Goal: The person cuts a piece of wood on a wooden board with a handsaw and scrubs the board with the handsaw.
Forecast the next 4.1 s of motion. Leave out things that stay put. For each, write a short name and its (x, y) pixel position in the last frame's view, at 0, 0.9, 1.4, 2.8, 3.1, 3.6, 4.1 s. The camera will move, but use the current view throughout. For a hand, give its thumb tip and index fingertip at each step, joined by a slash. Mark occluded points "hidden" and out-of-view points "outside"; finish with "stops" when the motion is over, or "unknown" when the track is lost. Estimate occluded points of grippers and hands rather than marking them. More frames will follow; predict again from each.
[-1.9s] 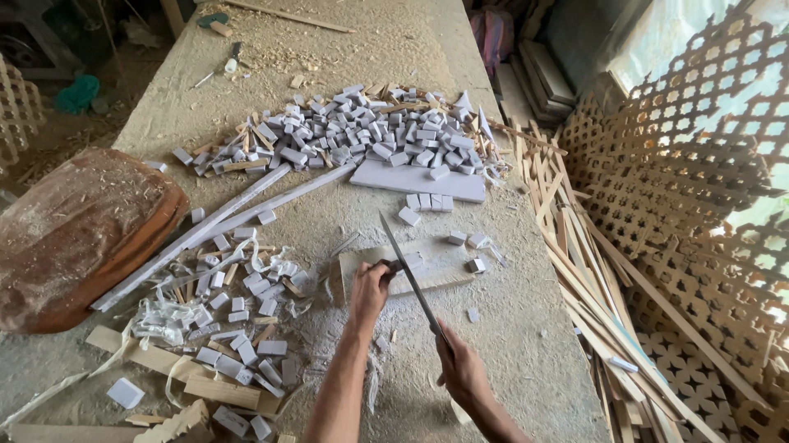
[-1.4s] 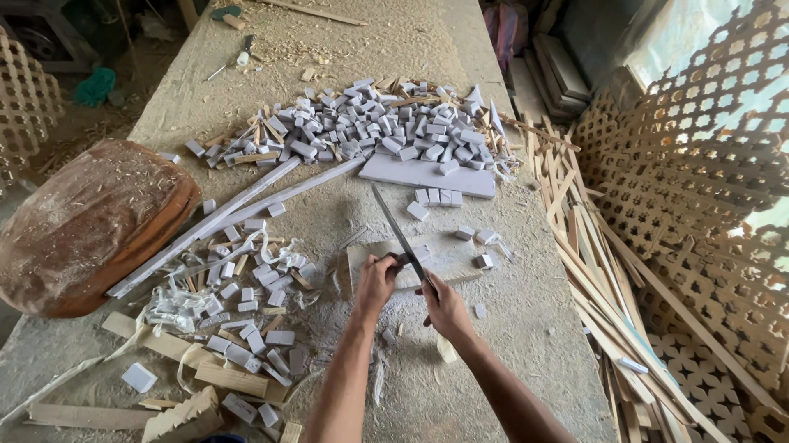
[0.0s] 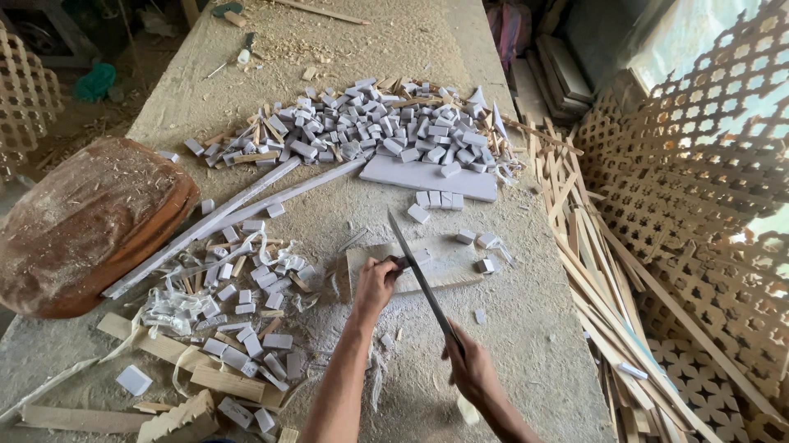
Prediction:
handsaw with pale handle: (435, 306) (438, 309) (436, 294) (429, 289) (420, 267) (433, 301) (413, 261)
left hand: (399, 279)/(398, 268) (405, 267)/(402, 263) (394, 261)/(397, 266) (405, 268)/(402, 272) (404, 262)/(402, 271) (392, 257)/(399, 258) (392, 258)/(401, 277)
right hand: (450, 340)/(446, 319) (448, 336)/(446, 314) (447, 324)/(443, 301) (441, 322)/(438, 298) (426, 288)/(422, 264) (445, 337)/(443, 307) (421, 282)/(419, 258)

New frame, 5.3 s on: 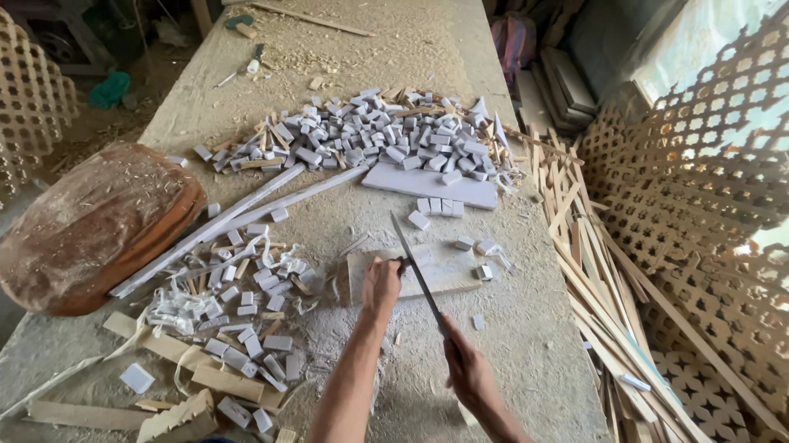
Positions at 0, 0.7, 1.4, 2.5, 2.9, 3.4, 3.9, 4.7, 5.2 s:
handsaw with pale handle: (434, 308) (420, 279) (420, 279) (436, 307) (427, 292) (435, 310) (425, 282) (424, 277) (434, 306)
right hand: (447, 342)/(441, 313) (427, 300)/(425, 277) (425, 293)/(422, 267) (444, 332)/(446, 299) (437, 319)/(433, 291) (444, 335)/(442, 306) (431, 304)/(428, 277) (431, 296)/(428, 269) (442, 330)/(442, 302)

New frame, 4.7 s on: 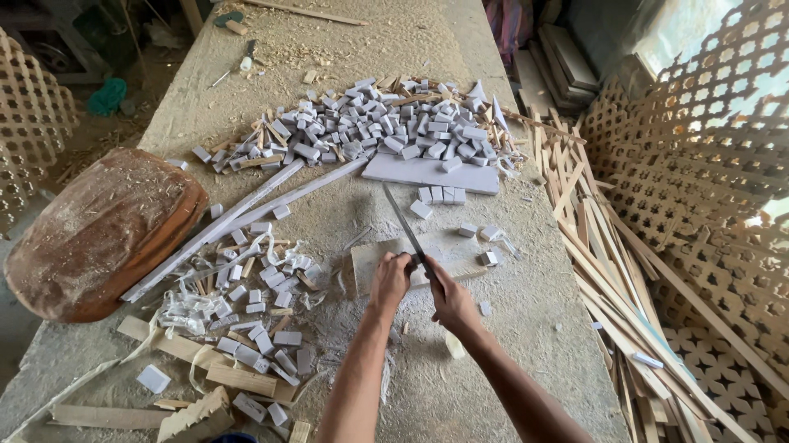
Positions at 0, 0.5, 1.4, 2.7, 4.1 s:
handsaw with pale handle: (427, 265) (438, 293) (443, 302) (428, 270) (447, 309)
small pale wood piece: (415, 258) (417, 258) (416, 255) (416, 255) (437, 254)
right hand: (434, 282)/(430, 256) (448, 315)/(446, 288) (453, 327)/(452, 299) (438, 293)/(434, 268) (458, 344)/(458, 314)

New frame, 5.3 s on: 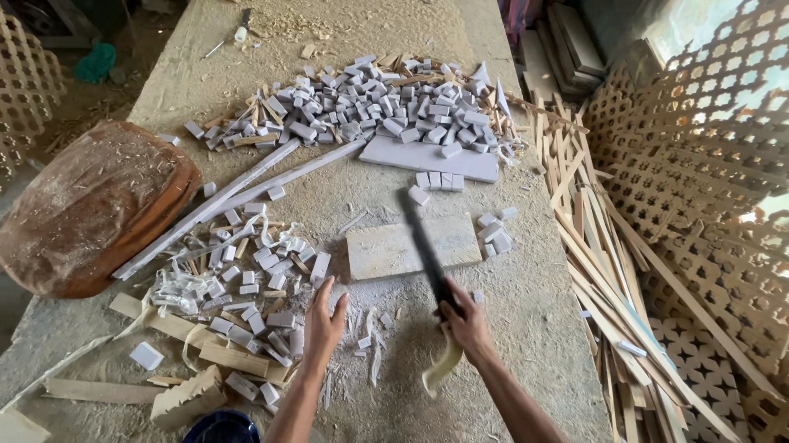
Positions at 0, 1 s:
handsaw with pale handle: (439, 288) (422, 292)
left hand: (348, 294)/(335, 280) (333, 283)/(324, 278)
right hand: (442, 305)/(447, 280) (424, 308)/(427, 283)

